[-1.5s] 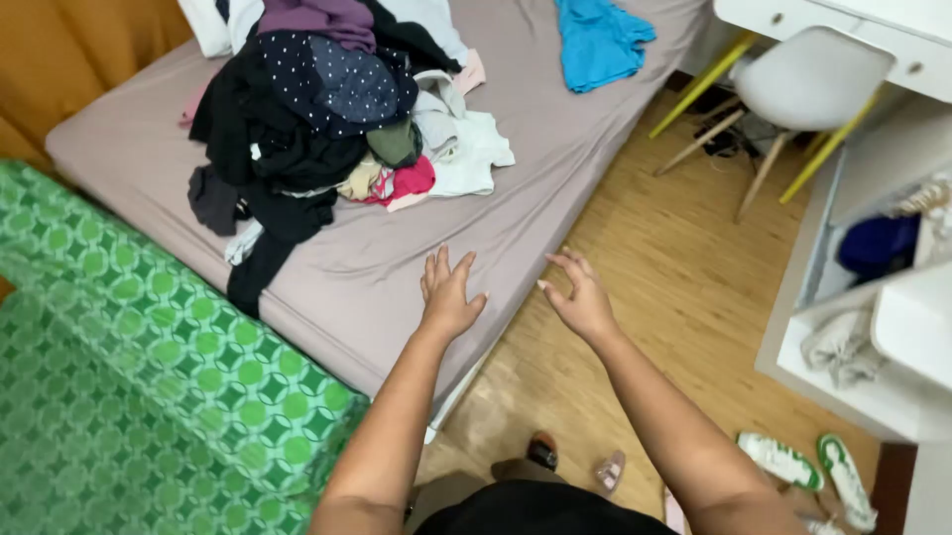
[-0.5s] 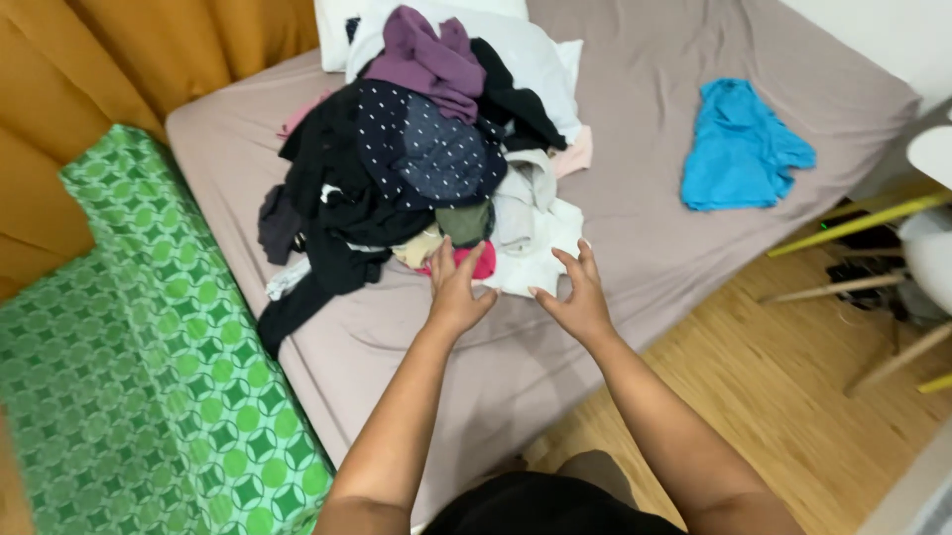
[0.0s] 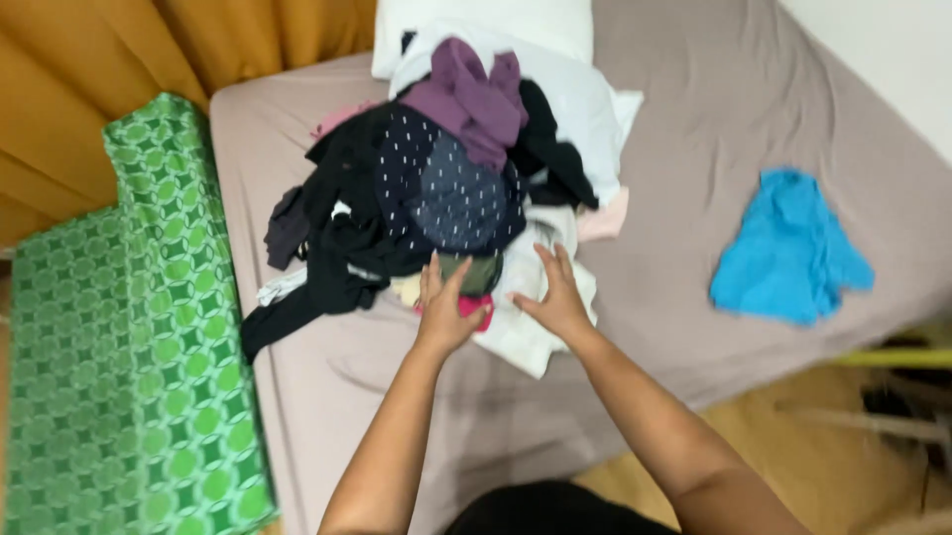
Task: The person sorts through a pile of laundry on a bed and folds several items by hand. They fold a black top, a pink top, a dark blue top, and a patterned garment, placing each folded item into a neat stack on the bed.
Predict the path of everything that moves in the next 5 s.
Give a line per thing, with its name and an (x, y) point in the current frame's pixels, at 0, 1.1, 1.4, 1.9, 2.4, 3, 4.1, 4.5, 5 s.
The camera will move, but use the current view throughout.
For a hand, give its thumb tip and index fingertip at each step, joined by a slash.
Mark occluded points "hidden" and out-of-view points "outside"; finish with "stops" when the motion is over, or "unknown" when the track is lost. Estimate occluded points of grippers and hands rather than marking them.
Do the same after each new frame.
navy polka-dot garment: (449, 187) (449, 187) (486, 221) (551, 326) (518, 284) (524, 274) (459, 351) stops
purple garment: (470, 98) (470, 98) (520, 131) (537, 196) (543, 151) stops
black garment with brown trim: (354, 163) (354, 163) (354, 163) (354, 163) (354, 163) (354, 163) (354, 163) (436, 177) (455, 204)
left hand: (489, 310)/(469, 259) (494, 244)/(472, 203) (501, 237)/(477, 195) (522, 273)/(487, 257) (481, 238)/(472, 210) (408, 285)/(410, 255) (464, 227)/(454, 200) (478, 230)/(463, 190) (493, 267)/(484, 211)
right hand: (511, 299)/(538, 244) (502, 190)/(515, 124) (533, 212)/(525, 197) (554, 282)/(532, 267) (581, 215)/(560, 200) (618, 203)/(624, 198) (514, 180)/(521, 148) (500, 235)/(490, 201) (540, 286)/(537, 288)

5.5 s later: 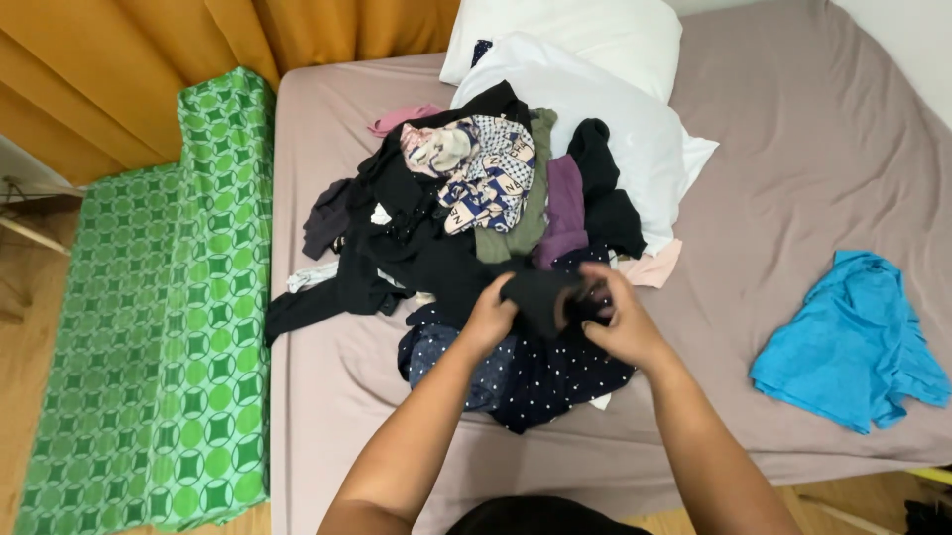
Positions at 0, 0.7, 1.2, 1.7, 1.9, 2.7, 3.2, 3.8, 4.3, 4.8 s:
black garment with brown trim: (547, 297) (595, 244) (535, 376) (535, 376) (535, 376) (535, 376) (535, 376) hidden hidden hidden
pink and navy logo-patterned garment: (485, 172) (485, 172) (485, 172) (498, 188) (497, 195) (532, 256) (578, 298) (642, 318) stops
olive green garment: (528, 201) (528, 201) (528, 201) (528, 201) (528, 201) (495, 336) (608, 407) (634, 415) stops
pale blue checked shirt: hidden hidden hidden hidden hidden (453, 256) (538, 381) (586, 391) stops
dark plaid garment: hidden hidden hidden hidden hidden (624, 240) (562, 454) (607, 457) stops
bright blue garment: (851, 346) (851, 346) (851, 346) (851, 346) (851, 346) (851, 346) (851, 346) (851, 346) (793, 367) (819, 376)
left hand: (520, 300)/(528, 279) (517, 333)/(527, 315) (471, 305)/(450, 253) (462, 299)/(446, 246) (460, 305)/(444, 251) (500, 287)/(488, 249) (543, 330)/(542, 275) (702, 379)/(719, 343) (750, 371)/(765, 338) (736, 356)/(741, 321)
right hand: (587, 328)/(578, 284) (634, 216)/(702, 160) (506, 227)/(526, 171) (506, 287)/(495, 243) (514, 266)/(501, 243) (559, 290)/(578, 278) (635, 312)/(629, 295) (723, 376)/(744, 346) (772, 377)/(828, 385) (742, 358)/(742, 358)

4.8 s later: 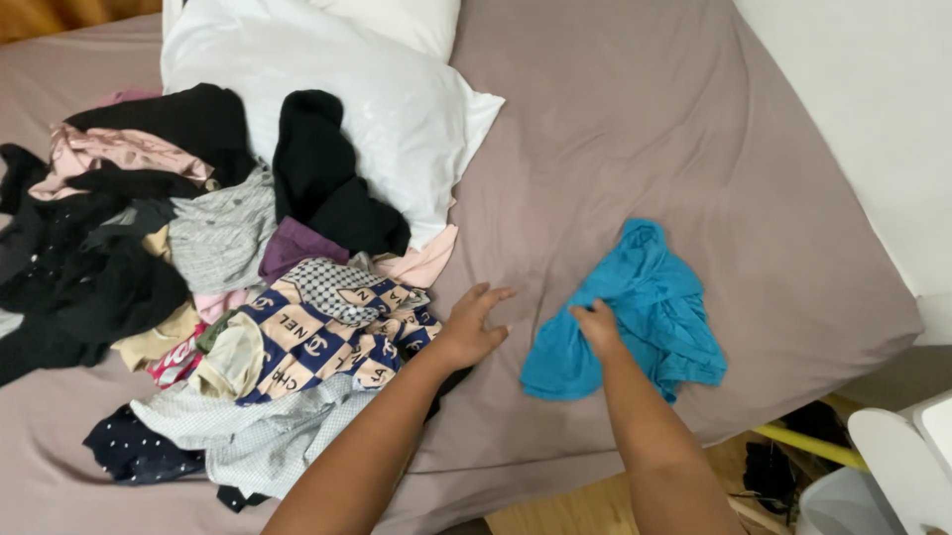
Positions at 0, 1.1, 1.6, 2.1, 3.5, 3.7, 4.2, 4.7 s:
bright blue garment: (628, 320) (276, 348) (300, 322) stops
light pink satin garment: (116, 156) (116, 156) (116, 156) (116, 156) (118, 187) (160, 221) (215, 287) (72, 309)
rose pink top: (131, 97) (131, 97) (131, 97) (131, 97) (128, 137) (86, 159) (171, 206) (209, 132)
black long-sleeved top: (181, 122) (181, 122) (181, 122) (181, 122) (198, 139) (149, 131) (115, 253) (62, 181)
black buttoned cardigan: (82, 294) (82, 294) (82, 294) (82, 294) (97, 301) (117, 310) (123, 324) (148, 363)
left hand: (508, 331)/(511, 290) (40, 344)/(43, 276) (114, 259)/(93, 218) (170, 234)/(117, 184) (187, 253)/(152, 218) (190, 268)/(170, 242) (222, 321)/(212, 283) (122, 301)/(76, 252)
right hand: (571, 307)/(574, 307) (325, 289)/(329, 286) (234, 185)/(229, 145) (235, 223)/(229, 150) (181, 199)/(183, 171) (172, 209)/(143, 189) (225, 275)/(225, 227) (276, 218)/(272, 156)

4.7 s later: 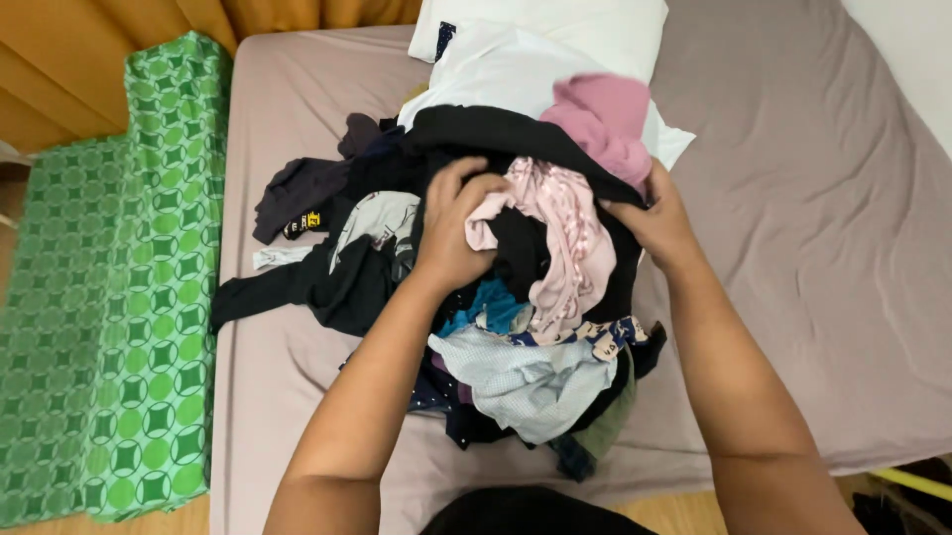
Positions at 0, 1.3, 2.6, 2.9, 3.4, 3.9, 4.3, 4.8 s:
light pink satin garment: (558, 238) (480, 329) (512, 357) stops
rose pink top: (602, 126) (576, 283) stops
black long-sleeved top: (513, 137) (554, 309) (803, 359) (795, 412) (809, 376) outside outside outside
left hand: (492, 240)/(504, 193) (509, 343)/(511, 286) (941, 377)/outside (931, 385)/outside (769, 349)/(761, 281) (863, 395)/(863, 368) outside outside
right hand: (606, 206)/(617, 156) (584, 267)/(587, 268) (814, 323)/(837, 264) (735, 348)/(717, 318) outside/(945, 318) outside outside outside

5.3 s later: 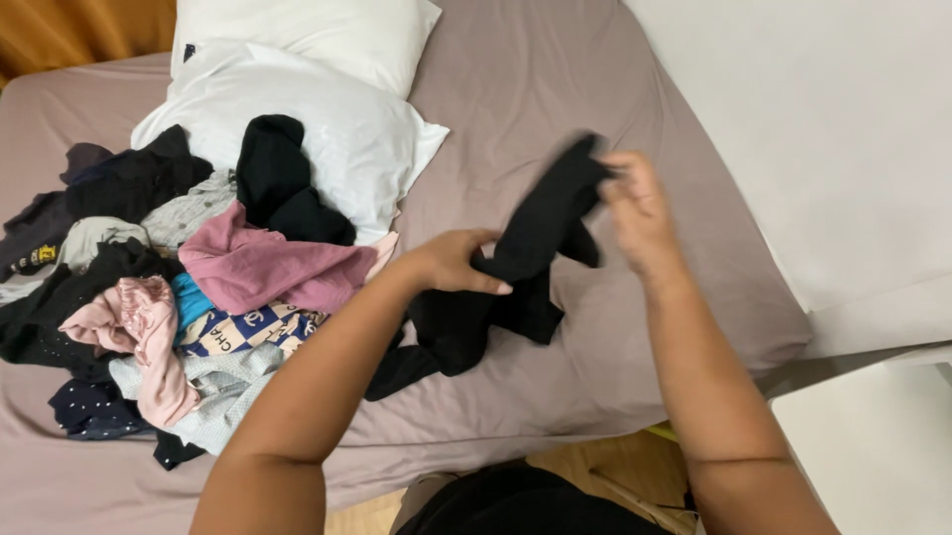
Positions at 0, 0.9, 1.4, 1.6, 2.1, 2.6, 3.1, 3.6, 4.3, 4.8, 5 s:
black long-sleeved top: (506, 267) (446, 253) (452, 261) (459, 262) (549, 237) (518, 211) (518, 206) (517, 180) (520, 206) (485, 253) (492, 282)
left hand: (502, 289)/(506, 230) (325, 164)/(334, 159) (336, 245)/(332, 226) (316, 287)/(334, 283) (389, 126)/(388, 116) (447, 232)/(449, 223) (442, 317)/(414, 315) (416, 229)/(410, 222) (386, 192)/(387, 179) (269, 158)/(283, 168) (213, 140)/(226, 169)
right hand: (606, 188)/(600, 164) (615, 246)/(610, 225) (606, 189)/(619, 192) (635, 188)/(635, 195) (735, 124)/(730, 127) (598, 241)/(597, 239) (583, 312)/(579, 285) (654, 234)/(649, 227) (689, 233)/(677, 226) (762, 238)/(735, 229) (814, 248)/(803, 252)

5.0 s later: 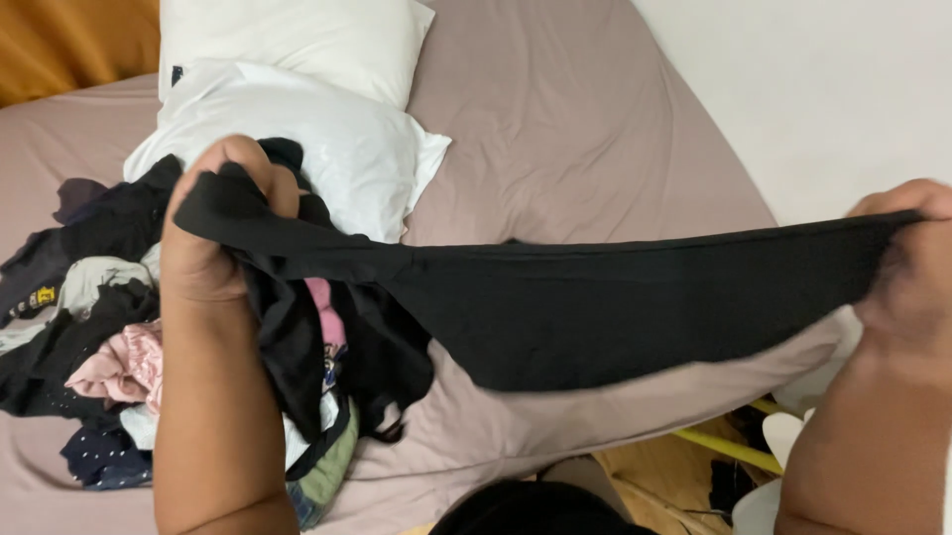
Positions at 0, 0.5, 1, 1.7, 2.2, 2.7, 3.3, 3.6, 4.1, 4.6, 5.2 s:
black long-sleeved top: (543, 305) (602, 285) (576, 229) (576, 213) (583, 205) (582, 216) (586, 202) (583, 201) (584, 217) (576, 214) (591, 199)
left hand: (234, 183)/(249, 210) (439, 135)/(436, 122) (467, 105)/(459, 95) (467, 289)/(461, 273) (468, 273)/(470, 262) (480, 302)/(465, 288) (491, 294)/(490, 289) (474, 273)/(469, 274) (494, 317)/(466, 297) (462, 299)/(458, 301) (463, 231)/(468, 234)
right hand: (881, 234)/(871, 240) (748, 168)/(738, 162) (715, 160)/(717, 152) (622, 316)/(623, 283) (704, 291)/(696, 286) (684, 316)/(676, 310) (700, 290)/(693, 279) (716, 284)/(705, 274) (695, 298)/(687, 291) (694, 283)/(691, 279) (706, 247)/(705, 248)

